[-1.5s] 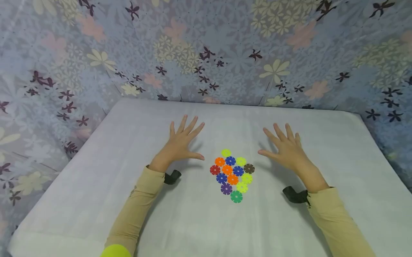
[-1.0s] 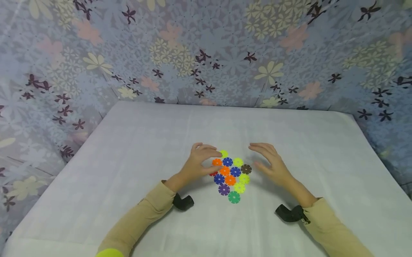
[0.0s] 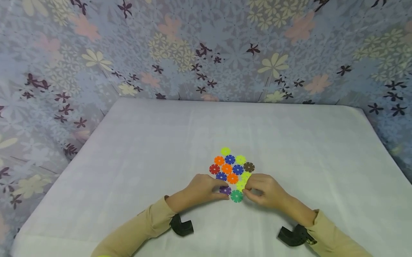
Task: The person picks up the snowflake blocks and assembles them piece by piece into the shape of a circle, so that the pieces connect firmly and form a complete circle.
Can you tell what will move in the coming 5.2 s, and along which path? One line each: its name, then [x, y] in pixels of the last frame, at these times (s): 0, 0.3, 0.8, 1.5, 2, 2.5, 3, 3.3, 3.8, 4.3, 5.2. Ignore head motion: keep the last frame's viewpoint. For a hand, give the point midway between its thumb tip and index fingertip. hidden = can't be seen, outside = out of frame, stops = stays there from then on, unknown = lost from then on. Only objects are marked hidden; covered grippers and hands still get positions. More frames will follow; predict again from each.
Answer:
purple snowflake block: [225, 190] [225, 191] [223, 184] [218, 167] stops
green snowflake block: [237, 196] [237, 196] [236, 199] [238, 174] [232, 162] [231, 165] [230, 166] stops
left hand: [234, 193] [232, 192] [228, 184] [223, 167] [225, 163] [225, 169] [227, 169] [227, 167] [225, 170] [226, 173] [228, 168]
right hand: [249, 192] [243, 196] [239, 201] [243, 172] [238, 157] [237, 161] [236, 164] stops

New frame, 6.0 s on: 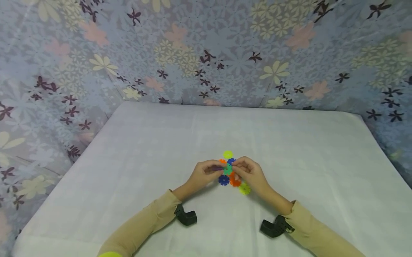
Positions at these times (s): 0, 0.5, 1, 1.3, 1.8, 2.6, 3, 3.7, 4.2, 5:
purple snowflake block: [219, 168] [218, 168] [207, 169] [207, 170] [208, 168] [208, 168] [208, 167] [211, 168] stops
green snowflake block: [227, 169] [227, 169] [215, 169] [216, 170] [216, 170] [216, 169] [217, 170] [219, 171] stops
blue snowflake block: [224, 180] [224, 180] [224, 180] [224, 180] [224, 180] [226, 183] [229, 169] stops
left hand: [228, 169] [226, 170] [214, 170] [216, 170] [216, 170] [215, 169] [216, 169] [219, 170] stops
right hand: [238, 167] [238, 168] [234, 175] [233, 177] [228, 183] [229, 182] [233, 171] [235, 171] [236, 173] [237, 174]

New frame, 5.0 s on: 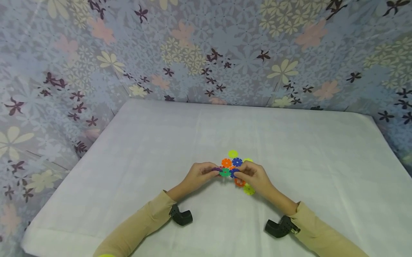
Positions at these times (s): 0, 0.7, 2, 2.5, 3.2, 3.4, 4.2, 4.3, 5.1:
purple snowflake block: [218, 169] [217, 169] [216, 178] [216, 181] [215, 183] [215, 183] [213, 184] stops
green snowflake block: [225, 172] [225, 172] [224, 176] [224, 178] [223, 179] [223, 179] [223, 180] [223, 180] [220, 182]

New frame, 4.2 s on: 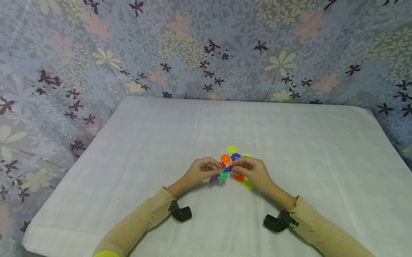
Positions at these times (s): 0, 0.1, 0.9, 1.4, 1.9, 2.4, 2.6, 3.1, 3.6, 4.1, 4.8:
blue snowflake block: [229, 168] [229, 168] [226, 170] [226, 170] [225, 170] [225, 169] [224, 167] [223, 167] [222, 169] stops
orange snowflake block: [239, 177] [239, 177] [239, 177] [239, 177] [239, 177] [239, 177] [238, 174] [237, 169] [233, 170] stops
right hand: [238, 167] [238, 167] [237, 169] [236, 169] [241, 162] [243, 175] [243, 175] [241, 171] [239, 172] stops

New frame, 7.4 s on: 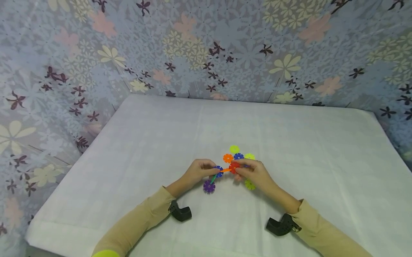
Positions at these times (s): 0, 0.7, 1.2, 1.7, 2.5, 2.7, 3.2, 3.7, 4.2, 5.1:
purple snowflake block: [209, 187] [210, 185] [214, 185] [215, 189] [223, 198] [219, 197] [217, 197] [215, 198] [217, 199] [217, 202]
green snowflake block: [214, 178] [214, 177] [216, 177] [216, 180] [222, 189] [218, 188] [215, 187] [214, 189] [214, 190] [215, 193]
blue snowflake block: [218, 171] [218, 169] [218, 169] [218, 171] [220, 180] [216, 179] [214, 179] [213, 181] [213, 182] [214, 184]
orange snowflake block: [226, 171] [224, 167] [224, 165] [224, 167] [224, 172] [222, 171] [219, 171] [218, 172] [217, 173] [219, 176]
red snowflake block: [234, 168] [232, 163] [230, 159] [231, 161] [230, 166] [228, 166] [223, 165] [223, 167] [223, 167] [224, 170]
left hand: [224, 171] [223, 168] [223, 168] [226, 166] [232, 168] [230, 166] [227, 167] [226, 167] [225, 167] [228, 171]
right hand: [238, 166] [243, 160] [240, 169] [244, 164] [244, 167] [241, 166] [242, 165] [249, 167] [247, 165] [245, 166]

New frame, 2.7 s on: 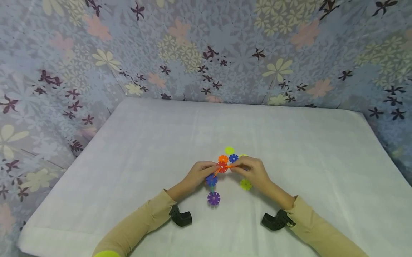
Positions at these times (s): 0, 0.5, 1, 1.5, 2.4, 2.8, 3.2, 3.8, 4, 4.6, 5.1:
purple snowflake block: [214, 198] [212, 198] [210, 199] [212, 200] [211, 203] [219, 211] [216, 215] [222, 213] stops
green snowflake block: [212, 189] [210, 189] [209, 190] [209, 191] [210, 194] [215, 203] [211, 207] stops
blue snowflake block: [211, 181] [209, 180] [208, 182] [208, 183] [208, 186] [211, 194] [207, 198] stops
orange snowflake block: [216, 173] [213, 172] [212, 174] [212, 175] [214, 178] [214, 184] [209, 189] stops
red snowflake block: [222, 167] [218, 166] [218, 168] [217, 168] [219, 171] [217, 177] [212, 182] stops
orange snowflake block: [231, 166] [227, 166] [226, 167] [225, 167] [227, 171] [223, 172] [218, 176] [216, 173] stops
blue snowflake block: [240, 168] [240, 168] [243, 168] [241, 165] [234, 170] [229, 167] [226, 171] [222, 168] stops
yellow snowflake block: [246, 184] [246, 184] [246, 184] [246, 184] [246, 184] [246, 184] [246, 184] [246, 183] [241, 172] [236, 169] [230, 169]
right hand: [235, 167] [236, 166] [243, 168] [241, 166] [239, 167] [235, 165] [234, 171] [246, 185] [242, 172] [238, 171] [232, 167]

